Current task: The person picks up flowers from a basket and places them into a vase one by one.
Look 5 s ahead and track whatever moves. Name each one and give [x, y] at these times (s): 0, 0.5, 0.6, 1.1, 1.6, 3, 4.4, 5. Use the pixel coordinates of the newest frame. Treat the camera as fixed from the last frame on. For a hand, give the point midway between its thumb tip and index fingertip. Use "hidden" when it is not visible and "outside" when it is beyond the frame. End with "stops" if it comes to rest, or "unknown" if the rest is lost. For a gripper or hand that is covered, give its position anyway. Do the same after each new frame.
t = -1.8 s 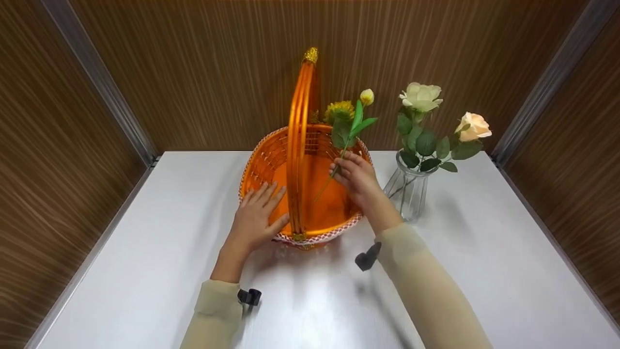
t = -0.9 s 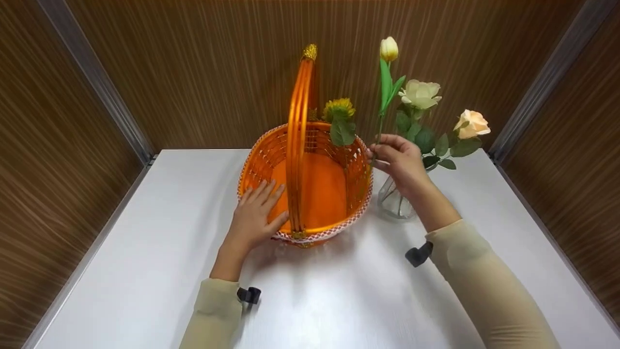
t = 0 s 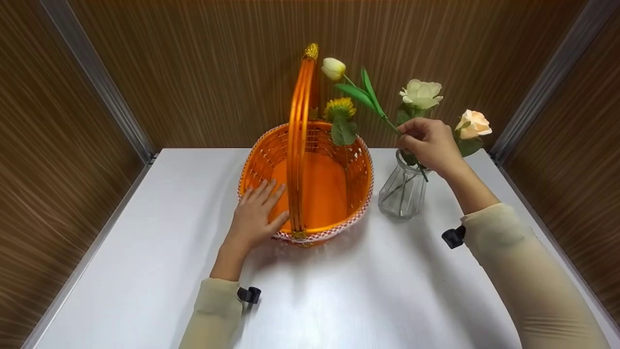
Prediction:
pale yellow tulip: [372, 107] [365, 105] [366, 104] [367, 105] [373, 104] [412, 116] [401, 131] [401, 131]
right hand: [404, 135] [403, 129] [404, 128] [404, 127] [404, 132] [422, 144] [388, 145] [365, 150]

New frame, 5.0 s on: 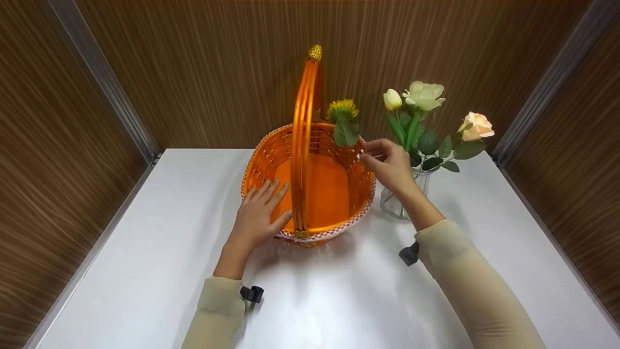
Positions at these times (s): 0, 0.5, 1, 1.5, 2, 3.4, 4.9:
right hand: [368, 151] [363, 152] [357, 153] [354, 151] [349, 153] [347, 160] [344, 156]

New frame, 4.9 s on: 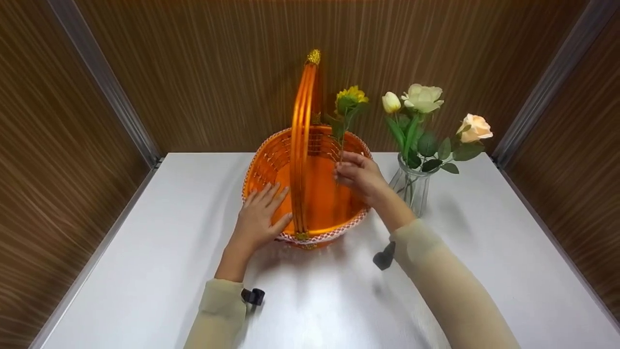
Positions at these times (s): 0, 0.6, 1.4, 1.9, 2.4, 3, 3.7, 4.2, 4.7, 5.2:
yellow sunflower: [344, 133] [347, 128] [381, 113] [409, 113] [432, 109] [447, 105] [452, 86] [449, 87] [442, 101] [439, 115]
right hand: [344, 159] [348, 160] [374, 151] [398, 143] [422, 133] [440, 121] [444, 111] [444, 112] [437, 129] [432, 140]

